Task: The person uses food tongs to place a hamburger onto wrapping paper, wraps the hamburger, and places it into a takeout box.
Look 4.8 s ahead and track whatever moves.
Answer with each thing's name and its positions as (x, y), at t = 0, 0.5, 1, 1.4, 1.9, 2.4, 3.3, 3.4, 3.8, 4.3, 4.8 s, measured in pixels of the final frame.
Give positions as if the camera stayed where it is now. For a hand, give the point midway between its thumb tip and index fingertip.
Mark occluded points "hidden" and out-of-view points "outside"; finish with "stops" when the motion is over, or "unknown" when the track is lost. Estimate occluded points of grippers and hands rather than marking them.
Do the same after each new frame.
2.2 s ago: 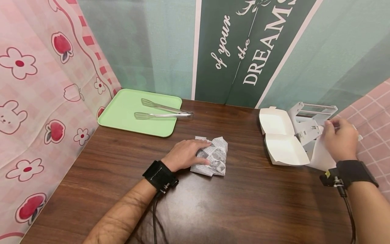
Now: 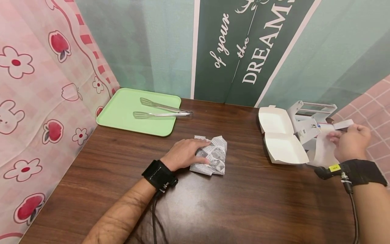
blue and white sticker label: (339, 125) (342, 125) (345, 124) (347, 124) (349, 123) (346, 122) (298, 120) (293, 126) (266, 121) (245, 128) (227, 134)

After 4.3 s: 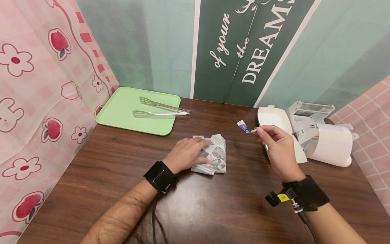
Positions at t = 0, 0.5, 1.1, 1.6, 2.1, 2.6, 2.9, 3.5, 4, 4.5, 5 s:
blue and white sticker label: (245, 127) (227, 134) (213, 138) (210, 142) (210, 145) (211, 147) (211, 150) (211, 154) (212, 155) stops
right hand: (263, 129) (244, 136) (228, 141) (222, 144) (221, 145) (220, 149) (219, 155) (221, 161) (221, 162) (222, 168) (222, 173)

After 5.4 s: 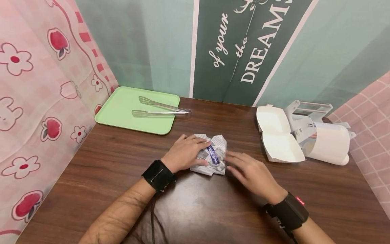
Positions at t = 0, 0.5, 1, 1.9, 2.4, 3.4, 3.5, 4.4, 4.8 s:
hamburger wrapped in printed paper: (209, 155) (209, 154) (209, 155) (209, 155) (205, 153) (198, 150) stops
blue and white sticker label: (213, 155) (213, 155) (213, 155) (213, 155) (213, 155) (213, 155) (213, 155) (213, 155) (197, 149)
white and red clamshell takeout box: (278, 136) (277, 135) (278, 135) (263, 135) (246, 138) (235, 143) stops
left hand: (214, 154) (214, 154) (214, 155) (213, 154) (210, 152) (200, 148) stops
right hand: (231, 165) (275, 150) (290, 162) (272, 164) (255, 168) (228, 165) (223, 160) (207, 154) (205, 153)

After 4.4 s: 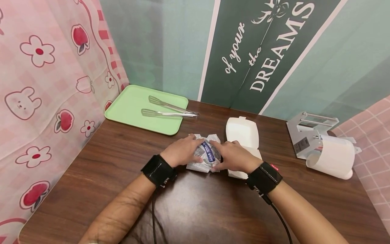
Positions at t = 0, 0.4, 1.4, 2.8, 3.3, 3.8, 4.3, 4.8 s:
hamburger wrapped in printed paper: (205, 153) (205, 152) (213, 150) (246, 156) (249, 160) (248, 162) stops
blue and white sticker label: (208, 152) (208, 151) (217, 148) (252, 152) (255, 157) (254, 159) (252, 160) (250, 160)
left hand: (208, 150) (207, 151) (214, 149) (248, 149) (251, 154) (250, 157) (246, 161) (244, 165)
right hand: (215, 157) (213, 156) (223, 154) (259, 158) (262, 164) (261, 166) (259, 167) (257, 168)

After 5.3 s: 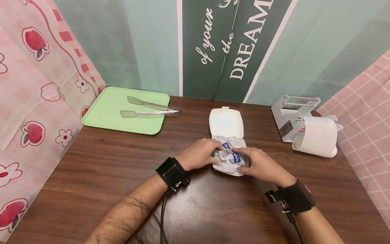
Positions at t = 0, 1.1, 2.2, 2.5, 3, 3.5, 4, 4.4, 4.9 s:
hamburger wrapped in printed paper: (230, 156) (229, 155) (212, 151) stops
blue and white sticker label: (233, 153) (231, 152) (214, 149) stops
white and red clamshell takeout box: (227, 140) (228, 140) (213, 136) stops
left hand: (227, 159) (226, 159) (209, 150) (209, 150) (210, 147) (213, 150) stops
right hand: (240, 160) (236, 158) (218, 155) (219, 156) (218, 155) (221, 149) (234, 135) stops

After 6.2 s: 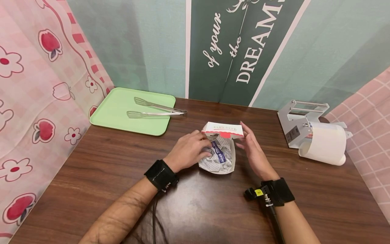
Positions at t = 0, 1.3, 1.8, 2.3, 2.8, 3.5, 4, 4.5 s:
left hand: (215, 153) (213, 139) (216, 153) (217, 150) (216, 145) (215, 143) (212, 144) (215, 147)
right hand: (249, 127) (234, 143) (227, 152) (226, 151) stops

